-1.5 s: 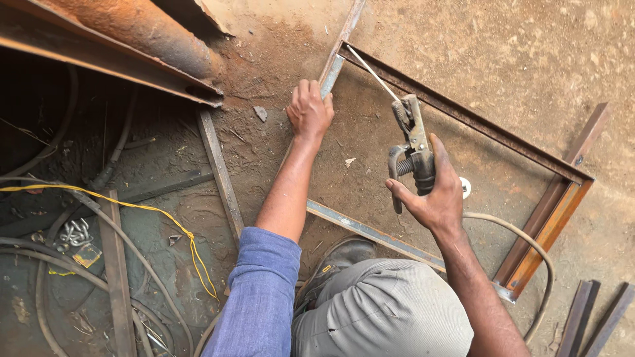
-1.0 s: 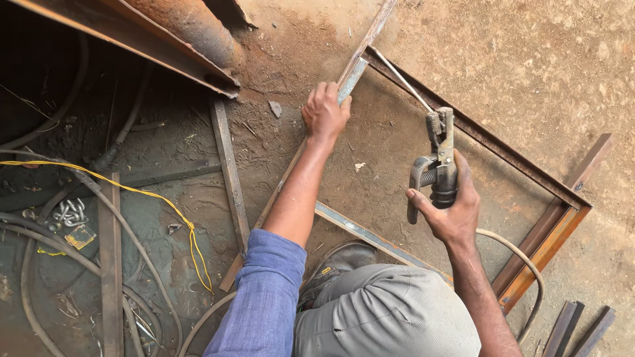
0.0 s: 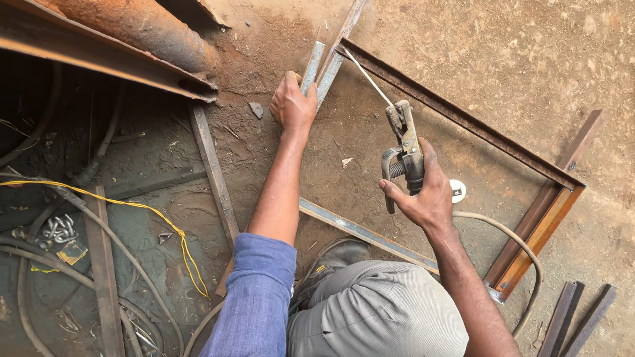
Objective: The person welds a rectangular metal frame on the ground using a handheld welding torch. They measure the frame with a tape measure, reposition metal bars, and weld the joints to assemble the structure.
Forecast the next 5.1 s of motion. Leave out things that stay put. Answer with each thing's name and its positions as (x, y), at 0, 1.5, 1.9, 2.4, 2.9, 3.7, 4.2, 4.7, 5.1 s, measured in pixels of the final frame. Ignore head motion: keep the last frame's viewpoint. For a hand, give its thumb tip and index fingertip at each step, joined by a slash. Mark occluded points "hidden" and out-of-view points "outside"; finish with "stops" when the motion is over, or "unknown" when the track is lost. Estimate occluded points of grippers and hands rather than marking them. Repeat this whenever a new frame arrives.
welding electrode holder: (408, 149) (394, 153) (394, 152) (410, 149) (429, 147) (432, 145) (419, 150) (407, 146) (403, 144)
left hand: (307, 85)/(298, 84) (305, 82)/(294, 81) (307, 84)/(295, 83) (309, 85)/(299, 84) (321, 94)/(310, 90) stops
right hand: (384, 183)/(423, 140) (377, 189)/(414, 140) (376, 188)/(413, 139) (383, 186)/(424, 139) (395, 181)/(440, 139) (397, 178)/(444, 137) (387, 185)/(430, 140) (381, 180)/(419, 137) (378, 180)/(416, 135)

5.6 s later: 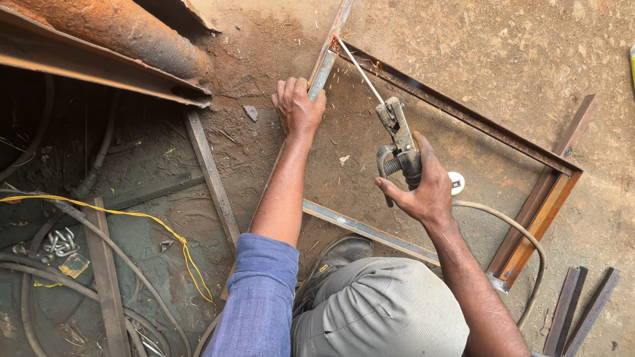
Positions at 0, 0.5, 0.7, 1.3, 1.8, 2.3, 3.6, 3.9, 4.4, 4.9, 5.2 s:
welding electrode holder: (403, 144) (401, 140) (401, 140) (401, 140) (399, 139) (403, 138) (484, 168) (499, 147) (512, 148) (541, 174) (469, 215)
short grey angle iron bar: (301, 121) (301, 122) (301, 122) (302, 122) (301, 123) (301, 121) (311, 115) (306, 112) (306, 109) (308, 110) (302, 115)
left hand: (320, 93)/(308, 91) (320, 94)/(309, 92) (320, 94)/(309, 92) (319, 93)/(309, 91) (320, 94)/(306, 90) (317, 92)/(308, 94) (306, 157)/(288, 152) (300, 154)/(285, 153) (297, 154)/(284, 152) (304, 151)/(283, 150) (303, 147)/(280, 146)
right hand: (378, 181)/(416, 134) (377, 178)/(414, 129) (376, 178)/(414, 128) (376, 178)/(413, 128) (376, 177)/(413, 127) (379, 175)/(415, 127) (462, 171)/(489, 141) (468, 175)/(495, 145) (483, 174)/(513, 144) (523, 188)/(532, 177) (472, 255)/(465, 196)

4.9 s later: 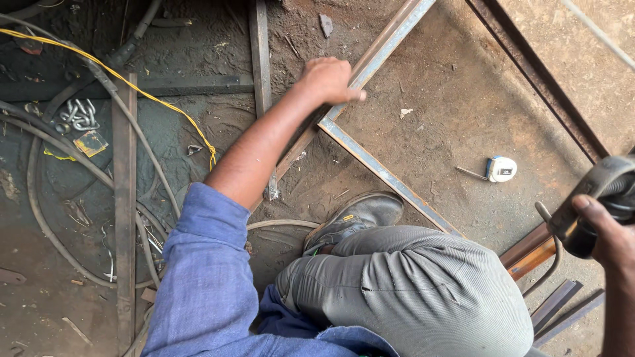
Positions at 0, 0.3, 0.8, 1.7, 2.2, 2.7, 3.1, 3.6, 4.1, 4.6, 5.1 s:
welding electrode holder: (601, 200) (520, 217) (430, 210) (519, 126) (485, 101) (492, 95) (490, 92) (486, 94) (476, 101) (485, 95) (479, 90)
short grey angle iron bar: (382, 52) (374, 54) (370, 60) (364, 40) (360, 47) (362, 46) stops
left hand: (360, 96)/(336, 88) (361, 91)/(336, 83) (353, 102)/(343, 75) (336, 83)/(331, 75) (336, 86)/(324, 77) (335, 89)/(324, 77) (336, 91)/(324, 78) (336, 90)/(325, 76) stops
right hand: (576, 208)/(587, 200) (508, 256)/(521, 196) (432, 249)/(442, 185) (478, 166)/(532, 114) (447, 140)/(500, 96) (450, 131)/(508, 88) (448, 130)/(507, 85) (446, 131)/(502, 87) (442, 137)/(485, 100) (447, 135)/(498, 94) (442, 127)/(495, 85)

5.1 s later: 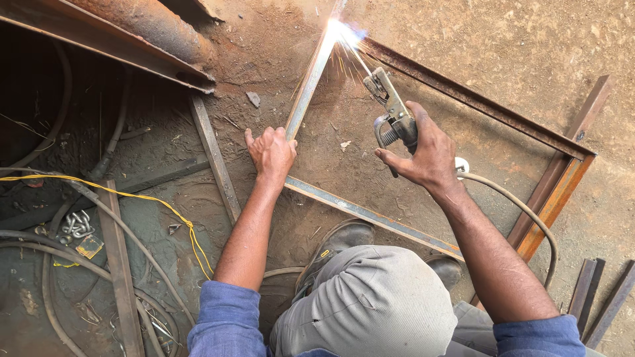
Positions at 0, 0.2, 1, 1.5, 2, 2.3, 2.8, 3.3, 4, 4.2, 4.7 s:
welding electrode holder: (396, 112) (396, 110) (401, 105) (408, 103) (420, 101) (421, 103) (454, 139) (382, 210) (379, 213) stops
left hand: (294, 144)/(281, 138) (295, 143)/(281, 138) (292, 142)/(278, 137) (297, 126)/(278, 130) (288, 109)/(279, 121) (296, 119)/(278, 123) (287, 137)/(283, 127) (287, 131)/(279, 130) (287, 130)/(280, 125) stops
right hand: (379, 152)/(408, 103) (378, 151)/(409, 100) (381, 148)/(411, 97) (384, 147)/(416, 99) (393, 139)/(427, 94) (394, 141)/(429, 98) (437, 193)/(457, 134) (393, 253)/(384, 189) (383, 241)/(381, 195) stops

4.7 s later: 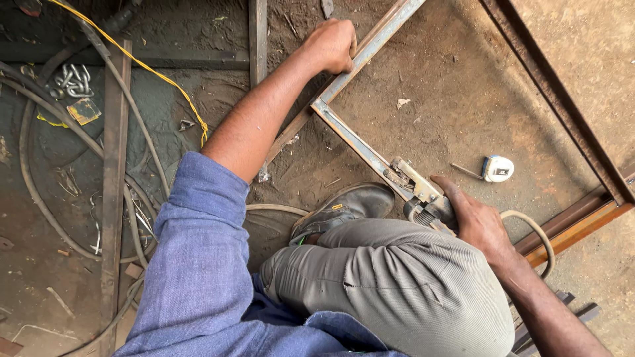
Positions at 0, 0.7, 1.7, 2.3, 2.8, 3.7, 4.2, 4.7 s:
welding electrode holder: (426, 196) (419, 193) (417, 191) (494, 198) (448, 190) (411, 186) stops
left hand: (348, 68)/(346, 60) (346, 67)/(345, 62) (338, 63)/(337, 49) (338, 65)/(341, 52) (340, 62)/(342, 49) (340, 64)/(341, 56) (339, 67)/(340, 58) (339, 69)/(339, 62)
right hand: (426, 224)/(436, 177) (421, 223)/(430, 172) (417, 221)/(425, 168) (476, 240)/(504, 173) (440, 236)/(458, 168) (407, 219)/(420, 167) stops

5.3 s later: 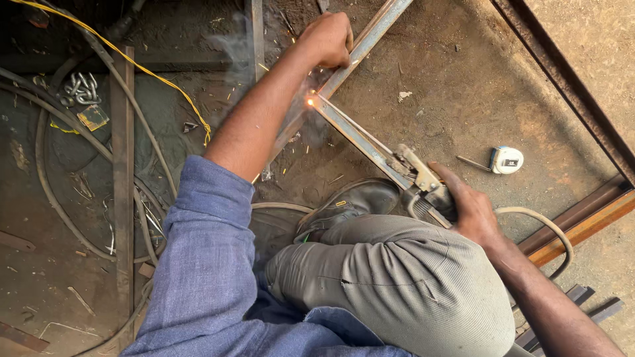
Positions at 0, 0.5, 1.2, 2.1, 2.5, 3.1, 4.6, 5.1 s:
welding electrode holder: (425, 183) hidden hidden (563, 305) stops
white tape measure: (507, 160) (507, 160) (507, 160) (507, 160) (507, 160) (507, 160) (513, 304) (503, 295)
short grey angle iron bar: (368, 40) (371, 37) (385, 20) (440, 82) stops
rectangular angle iron frame: (476, 127) (488, 133) (480, 133) (456, 135) (455, 132) (459, 138) (444, 129) (444, 129)
left hand: (342, 64)/(346, 55) (344, 59)/(347, 46) (330, 64)/(316, 43) (322, 152)/(339, 129) (315, 131)/(324, 121) (337, 144)/(349, 133) unknown

